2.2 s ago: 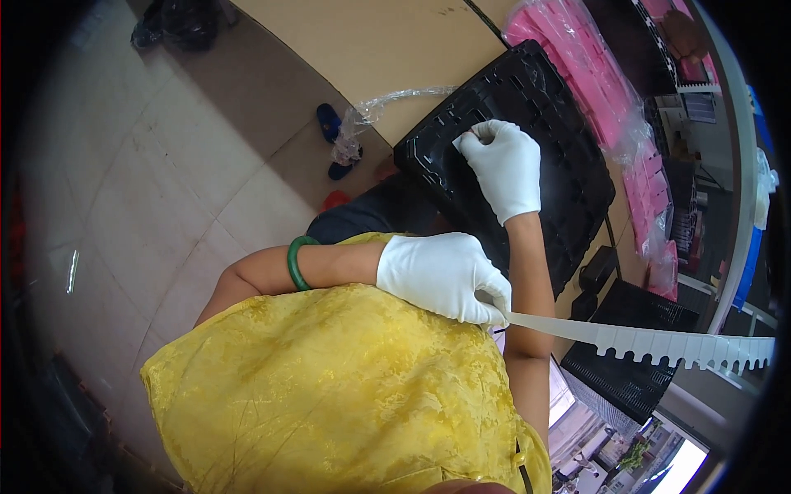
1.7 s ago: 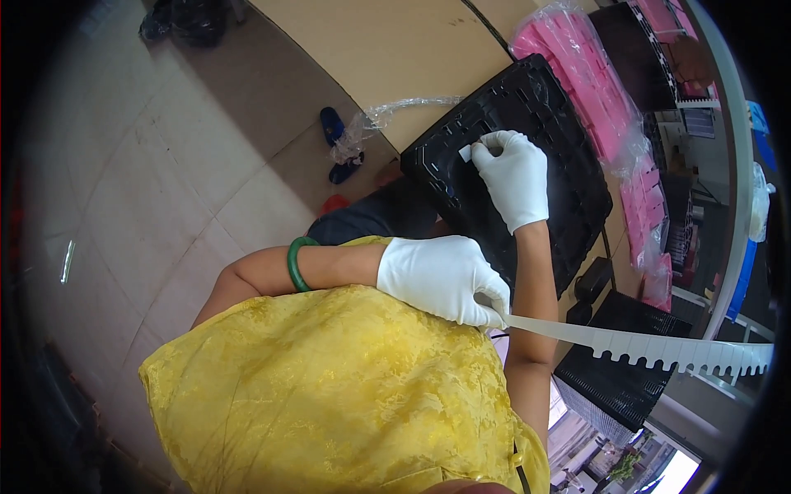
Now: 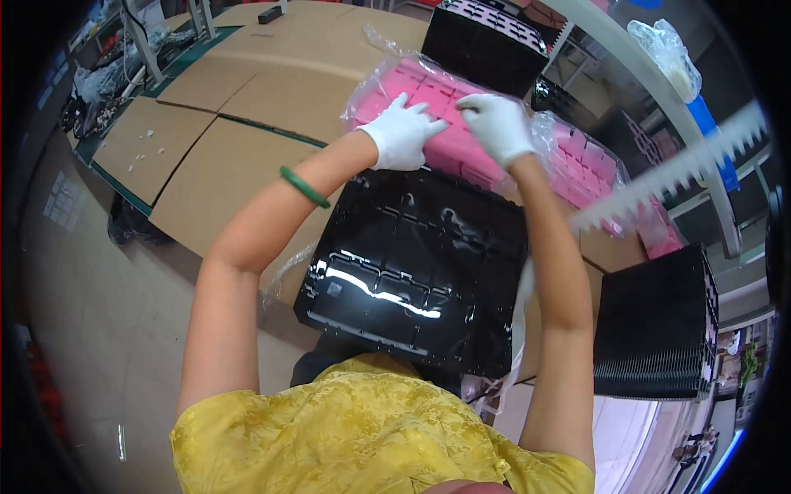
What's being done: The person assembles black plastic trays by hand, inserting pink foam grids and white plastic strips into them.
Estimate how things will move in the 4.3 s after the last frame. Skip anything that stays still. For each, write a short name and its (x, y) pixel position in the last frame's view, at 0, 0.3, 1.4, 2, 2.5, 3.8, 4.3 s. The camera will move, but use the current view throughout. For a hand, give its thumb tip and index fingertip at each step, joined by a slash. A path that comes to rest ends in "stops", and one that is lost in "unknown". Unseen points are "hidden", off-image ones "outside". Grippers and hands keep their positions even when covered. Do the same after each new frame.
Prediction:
pink foam grid sheet: (442, 117) (442, 117) (442, 117) (442, 117) (436, 118) (428, 276) (502, 394)
left hand: (424, 140)/(442, 124) (400, 161)/(399, 156) (400, 160)/(402, 156) (400, 162)/(405, 159) (418, 125)/(410, 111) (475, 225)/(521, 188) (547, 396)/(553, 375)
right hand: (463, 111)/(460, 104) (417, 154)/(428, 139) (428, 142)/(428, 135) (442, 118)/(440, 119) (441, 95)/(434, 97) (559, 271)/(538, 253) (519, 354)/(497, 300)

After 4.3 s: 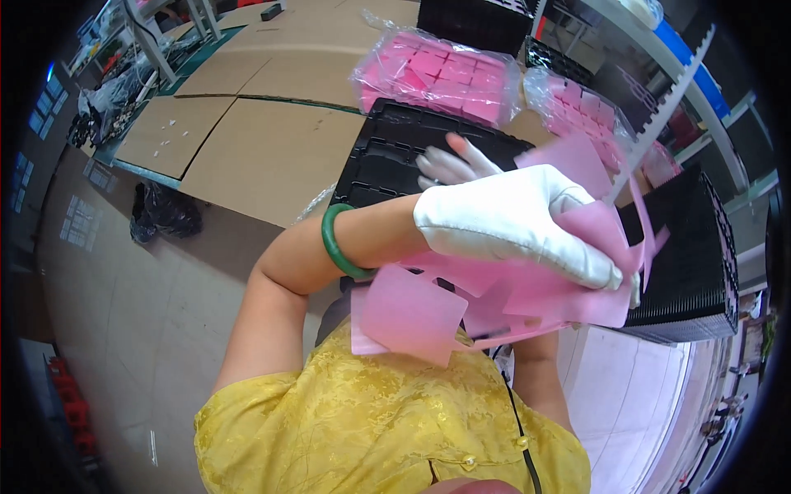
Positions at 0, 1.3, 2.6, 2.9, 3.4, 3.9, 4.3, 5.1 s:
pink foam grid sheet: (519, 278) (455, 175) (436, 185) (443, 185) (439, 187) stops
left hand: (560, 251)/(563, 240) (396, 132)/(392, 133) (375, 144)/(360, 121) (387, 207)/(385, 174) (419, 270)/(420, 231) (420, 156)/(413, 136) (402, 198)/(391, 145) (408, 269)/(412, 223)
right hand: (532, 249)/(503, 205) (523, 227)/(534, 212) (512, 235)/(526, 217) (520, 250)/(530, 232) (500, 261)/(506, 255) (514, 173)/(515, 157) (495, 196)/(505, 172) (502, 256)/(511, 228)

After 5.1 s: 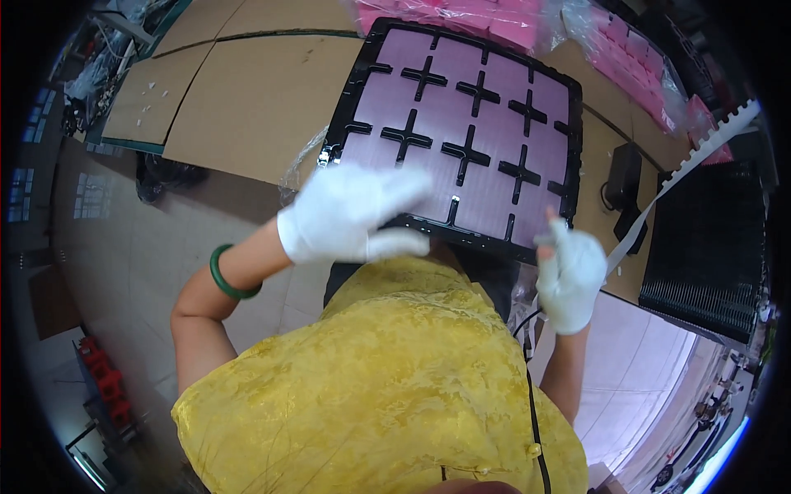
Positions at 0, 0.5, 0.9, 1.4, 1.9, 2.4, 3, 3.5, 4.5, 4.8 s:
black plastic tray: (460, 138) (460, 138) (473, 136) (505, 133) (735, 226) (762, 285) hidden hidden hidden hidden
pink foam grid sheet: (460, 132) (460, 132) (464, 127) (486, 117) (728, 201) (762, 279) hidden hidden hidden hidden
long white notched strip: (698, 154) (698, 154) (698, 154) (698, 154) (698, 154) (698, 154) (698, 154) (698, 154) (589, 104) (663, 154)
left hand: (421, 240)/(428, 177) (424, 75)/(404, 45) (346, 107)/(334, 92) (308, 91)/(306, 72) (501, 80)/outside (762, 223)/(754, 219) (761, 285)/(765, 274) (756, 297)/(753, 274) (576, 205)/(574, 234) (540, 232)/(507, 300)
right hand: (539, 228)/(554, 193) (537, 88)/(543, 78) (558, 198)/(582, 179) (557, 209)/(581, 188) (636, 420)/(668, 343) (650, 401)/(663, 377) (746, 297)/(752, 303) (742, 298)/(753, 315) (554, 258)/(553, 240) (562, 212)/(534, 179)

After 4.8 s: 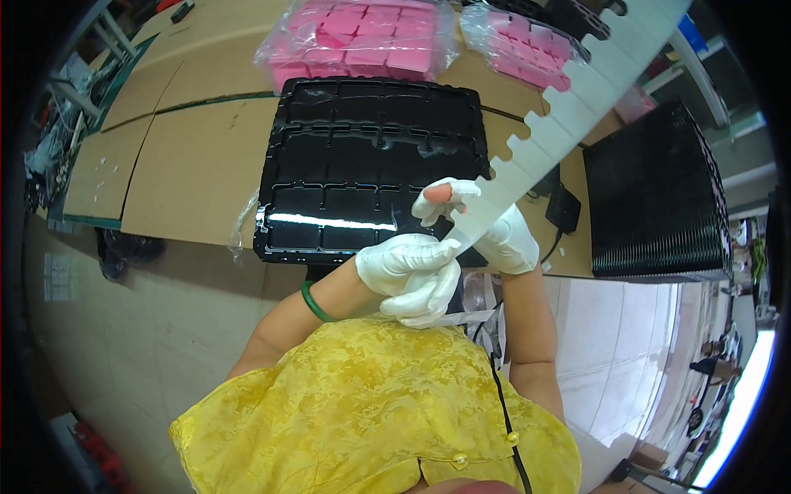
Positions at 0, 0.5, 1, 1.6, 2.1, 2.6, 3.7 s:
long white notched strip: (556, 130) (552, 135) (571, 181) (598, 215) (592, 207) stops
small white adhesive tab: hidden (461, 207) (478, 170) (465, 117) stops
left hand: (446, 236)/(430, 304) (436, 228)/(417, 303) (463, 276)/(465, 312) (478, 321)/(483, 322) (477, 308)/(468, 316) (478, 308)/(467, 317) (474, 315)/(466, 325)
right hand: (460, 213)/(432, 191) (443, 218)/(435, 202) (479, 154)/(475, 152) (471, 109)/(475, 112) (467, 109)/(470, 109) (465, 111)/(469, 109) (465, 114)/(469, 115)

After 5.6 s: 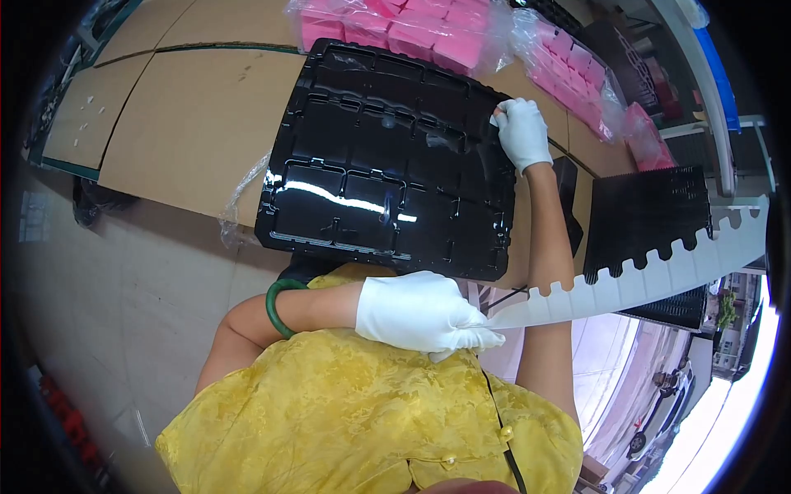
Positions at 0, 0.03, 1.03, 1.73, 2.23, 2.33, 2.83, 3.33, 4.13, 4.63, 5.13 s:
long white notched strip: (637, 287) (637, 285) (614, 210) (602, 213) (597, 221) (596, 222) (596, 223) (604, 220) (600, 210) (603, 219) (603, 217)
small white adhesive tab: hidden hidden hidden (475, 178) (341, 73) stops
left hand: (488, 347)/(477, 347) (487, 347)/(477, 347) (487, 294)/(461, 326) (455, 299)/(441, 333) (429, 292)/(423, 327) (424, 289)/(421, 324) (428, 283)/(424, 321) (423, 291)/(420, 326) (418, 281)/(416, 318) (423, 287)/(417, 322) (424, 296)/(418, 330)
right hand: (499, 114)/(500, 114) (497, 116)/(499, 116) (552, 279)/(552, 262) (480, 163)/(476, 168) (347, 62)/(351, 64) (345, 62)/(350, 64) (342, 71)/(351, 62) (342, 72)/(350, 64) (344, 71)/(345, 67) (342, 72)/(347, 69) (345, 74)/(350, 71)

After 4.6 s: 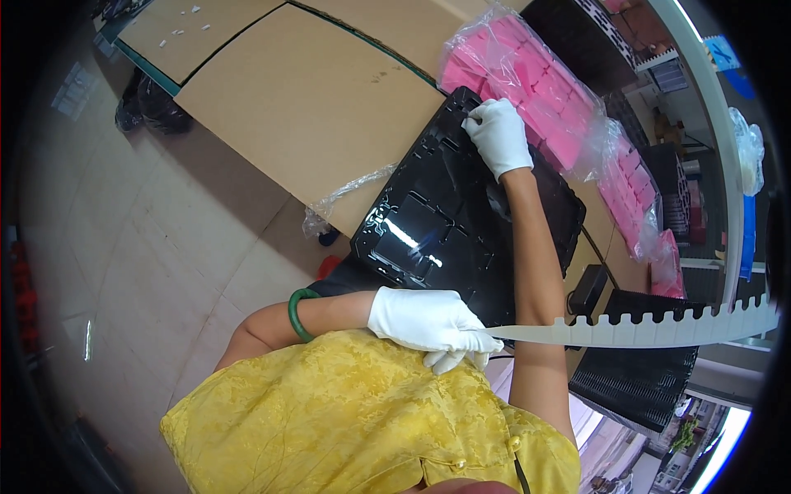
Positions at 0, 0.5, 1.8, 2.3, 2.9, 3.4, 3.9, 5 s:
right hand: (468, 122)/(472, 121) (471, 125)/(474, 124) (467, 123)/(476, 126) (478, 121)/(468, 112) (473, 123)/(471, 118) (470, 122)/(468, 117) (470, 122)/(471, 119) (529, 132)/(532, 132)

